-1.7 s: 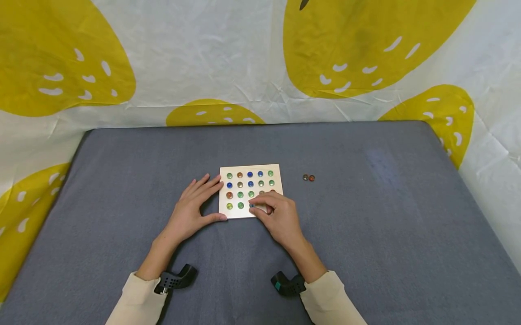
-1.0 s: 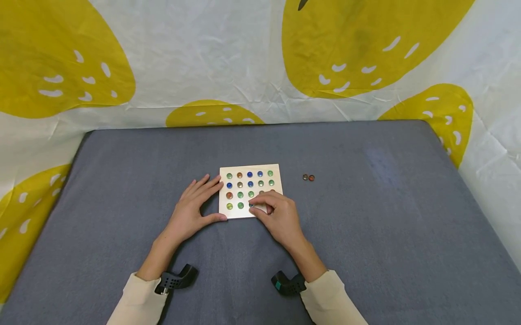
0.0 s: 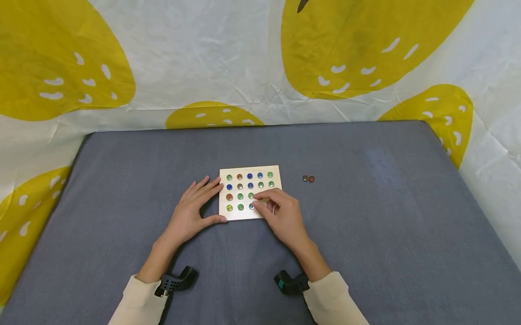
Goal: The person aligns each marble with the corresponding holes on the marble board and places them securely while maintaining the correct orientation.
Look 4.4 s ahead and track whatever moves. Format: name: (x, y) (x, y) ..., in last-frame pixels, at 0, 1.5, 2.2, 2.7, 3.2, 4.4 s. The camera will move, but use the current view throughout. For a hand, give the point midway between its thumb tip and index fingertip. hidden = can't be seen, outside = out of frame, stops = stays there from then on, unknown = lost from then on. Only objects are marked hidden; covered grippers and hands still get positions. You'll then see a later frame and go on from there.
amber glass marble: (305, 179) (305, 179) (303, 186) (304, 187) (305, 187) (294, 187)
right hand: (258, 202) (306, 179) (306, 186) (307, 187) (308, 187) (298, 187)

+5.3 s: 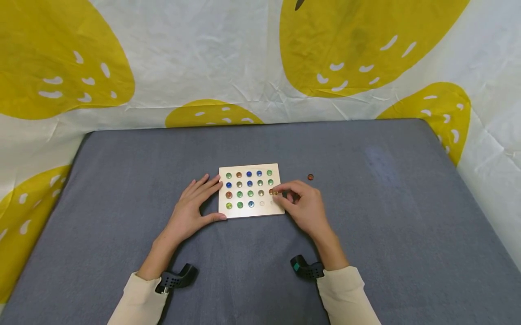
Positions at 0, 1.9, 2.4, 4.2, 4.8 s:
amber glass marble: (275, 193) (262, 203) stops
right hand: (279, 195) (265, 206) (265, 206) (300, 180) (311, 178)

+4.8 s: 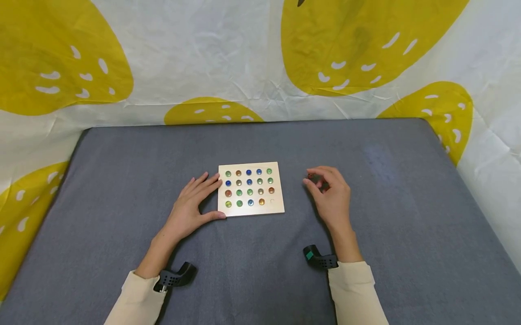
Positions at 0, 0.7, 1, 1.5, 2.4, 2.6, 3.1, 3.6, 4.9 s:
red-brown glass marble: (310, 175) (309, 177) (309, 177) (309, 179) (309, 179) (309, 179) (307, 179) (302, 179) (278, 195)
right hand: (311, 176) (313, 178) (313, 178) (312, 179) (313, 180) (313, 180) (311, 179) (305, 179) (282, 197)

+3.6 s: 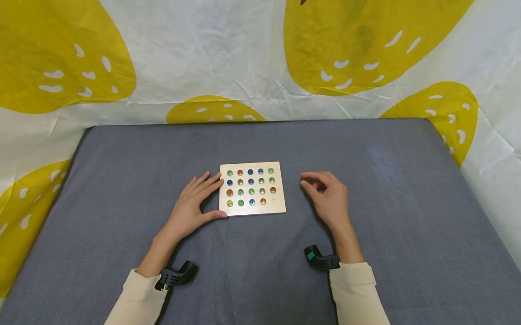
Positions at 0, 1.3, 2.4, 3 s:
red-brown glass marble: (304, 179) (280, 195) (275, 200) (274, 200)
right hand: (307, 179) (284, 197) (279, 201) (278, 202)

